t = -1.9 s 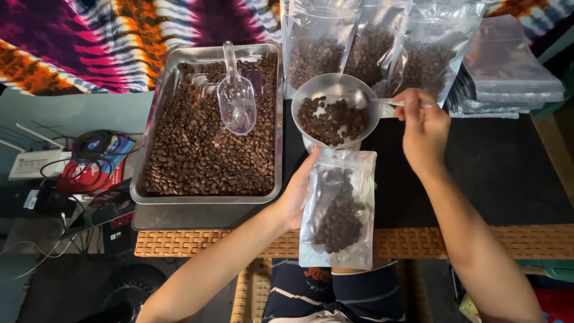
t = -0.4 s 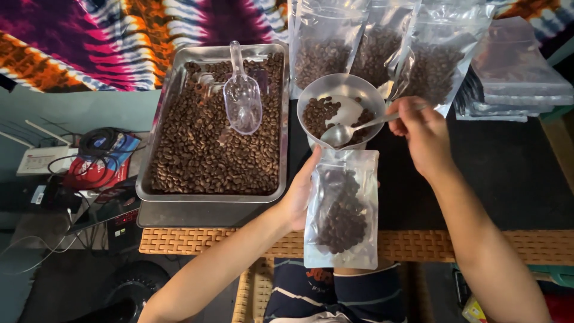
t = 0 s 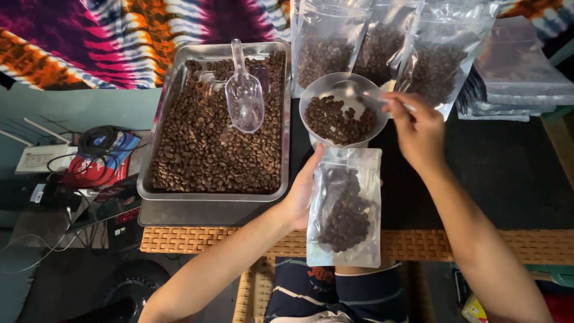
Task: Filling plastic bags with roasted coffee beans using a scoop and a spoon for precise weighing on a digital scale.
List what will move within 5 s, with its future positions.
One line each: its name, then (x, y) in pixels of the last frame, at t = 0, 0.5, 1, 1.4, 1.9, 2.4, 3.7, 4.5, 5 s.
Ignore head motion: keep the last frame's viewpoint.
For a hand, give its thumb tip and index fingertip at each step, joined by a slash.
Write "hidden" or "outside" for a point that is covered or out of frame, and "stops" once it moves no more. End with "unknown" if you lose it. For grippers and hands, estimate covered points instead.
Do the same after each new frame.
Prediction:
metal spoon: (380, 98) (385, 95) (379, 115) (382, 110) (381, 131) (378, 122) (377, 113) (381, 121) (391, 99)
right hand: (389, 101)/(382, 99) (417, 88)/(403, 92) (414, 95)/(400, 104) (425, 91)/(411, 99) (408, 99)/(401, 113) (417, 92)/(399, 110) (418, 94)/(404, 103) (423, 91)/(406, 107) (413, 92)/(400, 100)

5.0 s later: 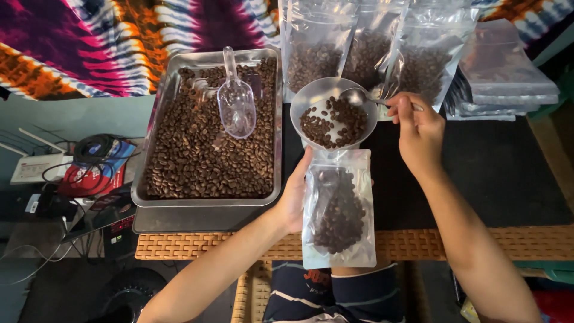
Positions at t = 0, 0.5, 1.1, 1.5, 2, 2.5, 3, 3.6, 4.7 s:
metal spoon: (380, 102) (364, 121) (373, 121) (372, 110) (351, 119) (379, 101) (366, 120) (371, 119) (376, 102)
right hand: (401, 95)/(389, 102) (391, 103)/(386, 105) (405, 95)/(396, 104) (416, 91)/(400, 100) (372, 110)/(367, 111) (410, 88)/(396, 94) (395, 98)/(386, 108) (408, 96)/(397, 103) (396, 100)/(387, 101)

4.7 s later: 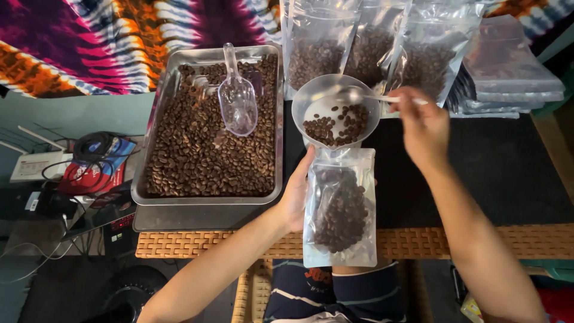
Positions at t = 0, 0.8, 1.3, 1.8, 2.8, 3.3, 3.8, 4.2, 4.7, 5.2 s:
metal spoon: (378, 98) (369, 119) (375, 113) (369, 105) (379, 116) (371, 112) (377, 128) (378, 97) (378, 97) (369, 113)
right hand: (399, 96)/(390, 97) (394, 97)/(386, 106) (407, 93)/(396, 99) (397, 96)/(388, 95) (412, 89)/(400, 101) (404, 91)/(393, 100) (401, 99)/(393, 110) (402, 92)/(391, 92) (407, 86)/(398, 86) (392, 96)/(384, 101)

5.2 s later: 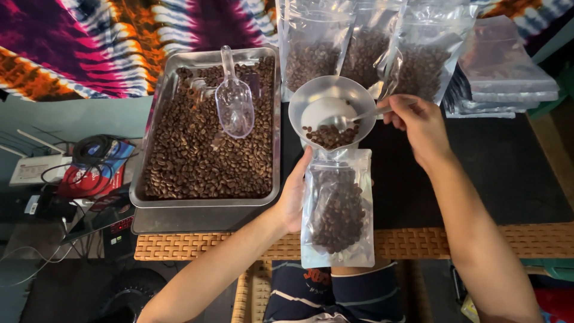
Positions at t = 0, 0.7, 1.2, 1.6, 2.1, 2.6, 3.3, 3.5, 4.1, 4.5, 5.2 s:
metal spoon: (366, 115) (369, 117) (375, 130) (351, 112) (376, 101) (365, 122) (375, 122) (374, 135) (370, 134) (366, 107) (382, 97)
right hand: (389, 97)/(381, 103) (398, 95)/(389, 101) (399, 104)/(394, 109) (376, 107)/(368, 108) (389, 99)/(383, 101) (397, 94)/(385, 111) (410, 88)/(400, 105) (397, 104)/(384, 122) (408, 101)/(393, 121) (398, 94)/(384, 98) (415, 84)/(402, 87)

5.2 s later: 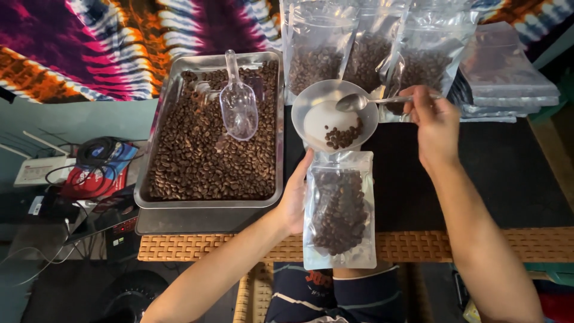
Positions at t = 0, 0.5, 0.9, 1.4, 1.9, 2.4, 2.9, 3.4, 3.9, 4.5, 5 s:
metal spoon: (384, 100) (367, 128) (369, 121) (373, 139) (356, 125) (391, 110) (361, 129) (375, 126) (350, 114) (375, 109) (365, 128)
right hand: (416, 87)/(403, 90) (394, 102)/(387, 112) (402, 97)/(392, 106) (401, 116)/(392, 124) (383, 109)/(372, 113) (407, 96)/(398, 110) (388, 107)/(378, 117) (408, 100)/(400, 112) (372, 110)/(366, 110) (405, 89)/(393, 97) (389, 103)/(387, 107)

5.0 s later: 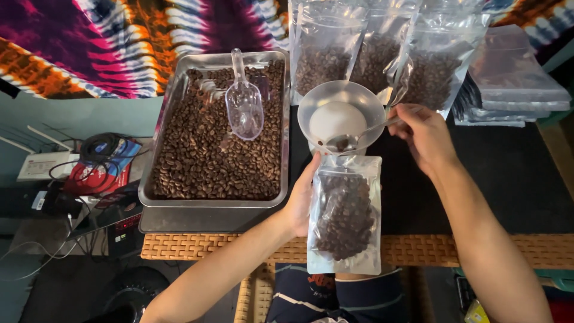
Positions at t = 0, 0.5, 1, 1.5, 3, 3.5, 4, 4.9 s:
metal spoon: (370, 130) (381, 124) (385, 108) (379, 118) (391, 105) (366, 131) (384, 130) (433, 131)
right hand: (396, 105)/(394, 110) (414, 98)/(407, 106) (420, 93)/(408, 102) (410, 96)/(398, 104) (422, 93)/(407, 103) (397, 104)/(388, 119) (419, 97)/(407, 112) (475, 138)/(466, 143)

